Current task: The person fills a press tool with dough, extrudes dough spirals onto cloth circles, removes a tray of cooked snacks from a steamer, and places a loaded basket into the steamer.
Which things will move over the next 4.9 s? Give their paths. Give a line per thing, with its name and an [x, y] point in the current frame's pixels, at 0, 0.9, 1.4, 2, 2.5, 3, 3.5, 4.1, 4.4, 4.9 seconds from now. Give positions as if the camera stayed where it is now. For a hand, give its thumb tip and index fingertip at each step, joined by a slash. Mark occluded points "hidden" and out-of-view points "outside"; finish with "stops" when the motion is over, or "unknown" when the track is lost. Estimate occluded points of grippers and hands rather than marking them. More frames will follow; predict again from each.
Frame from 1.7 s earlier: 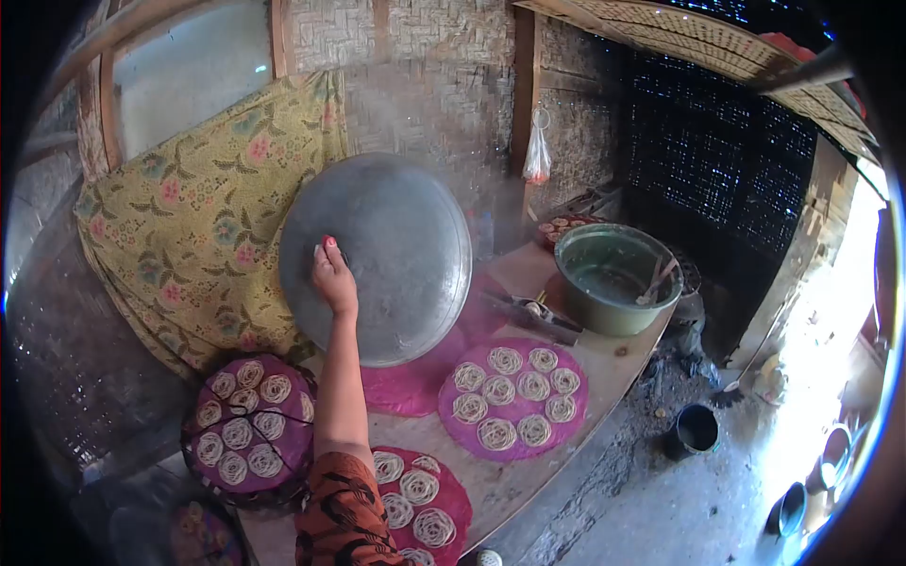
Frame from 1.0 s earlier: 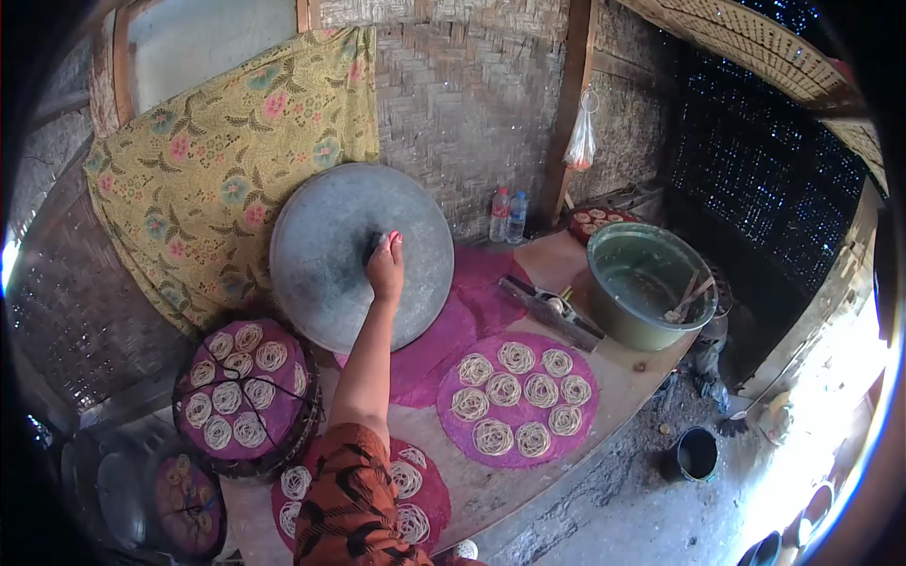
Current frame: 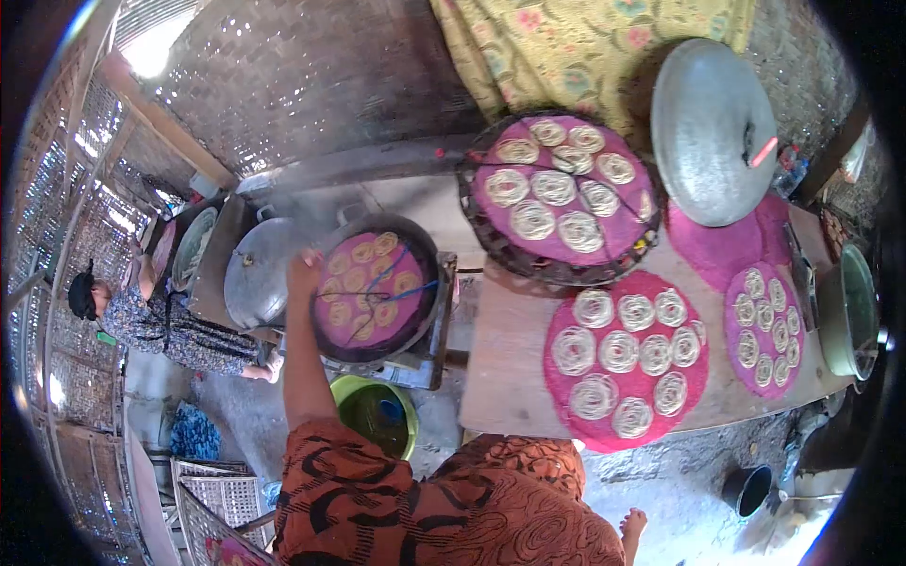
steamer basket of yellow spirals with blue and black cords: [368, 290] [368, 290] [359, 289] [369, 290] [363, 290] [308, 290] [356, 409] [768, 516] [824, 448] [879, 322]
left hand: [318, 257]/[309, 253] [342, 273]/[344, 270] [349, 293]/[352, 288] [370, 293]/[371, 290] [246, 282]/[252, 278] [158, 245]/[169, 235] unknown
right hand: [635, 509]/[632, 510] [502, 506]/[505, 513] [367, 241]/[371, 249] [383, 246]/[386, 254] [381, 231]/[384, 237] [284, 193]/[288, 205] [64, 134]/[181, 201] unknown

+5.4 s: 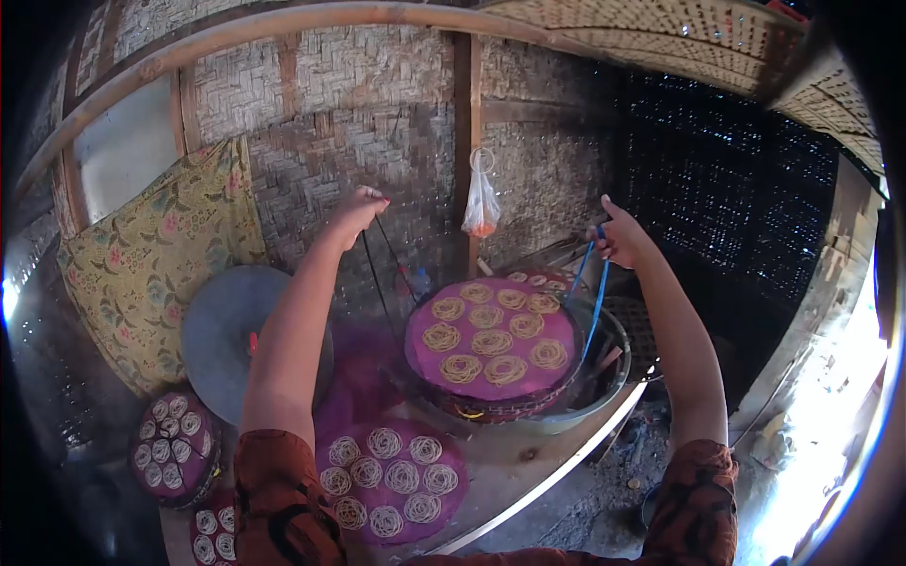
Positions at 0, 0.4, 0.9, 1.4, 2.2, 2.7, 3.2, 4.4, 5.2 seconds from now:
steamer basket of white spirals with black cords: [173, 446] [173, 446] [173, 446] [173, 446] [173, 446] [173, 446] [171, 447] [172, 449] [123, 450]
left hand: [388, 203]/[381, 205] [424, 239]/[419, 237] [450, 286]/[449, 278] [430, 323]/[427, 304] unknown
right hand: [604, 198]/[589, 232] [577, 212]/[571, 239] [538, 271]/[538, 277] [497, 324]/[500, 321] [210, 481]/[222, 483] [178, 458]/[182, 454] [164, 441]/[168, 437] [133, 410]/[147, 408] [74, 379]/[92, 380]

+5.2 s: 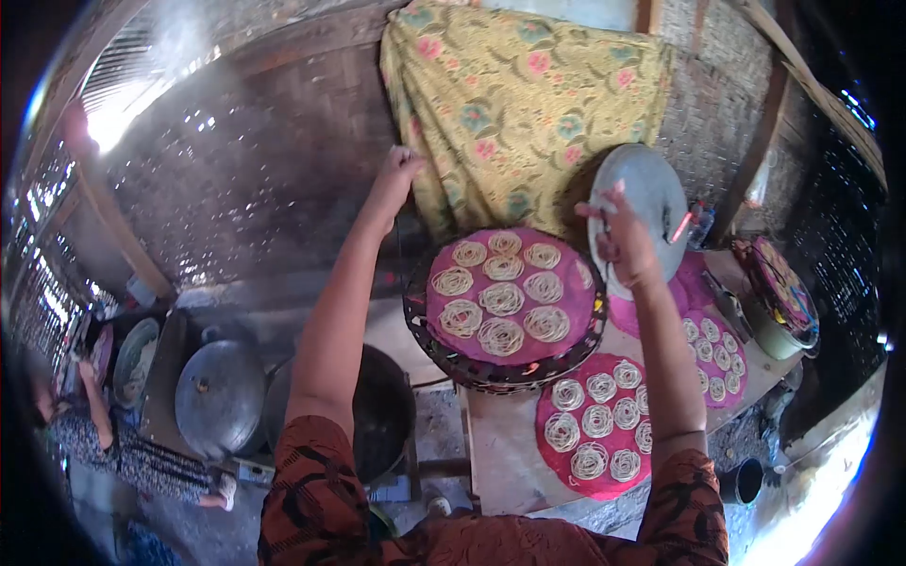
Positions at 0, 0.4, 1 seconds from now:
steamer basket of white spirals with black cords: [505, 301] [374, 376] [321, 414]
left hand: [423, 159]/[418, 164] [264, 243]/[264, 247] [238, 388]/[236, 388]
right hand: [622, 184]/[597, 194] [468, 206]/[441, 236] [355, 340]/[352, 356]

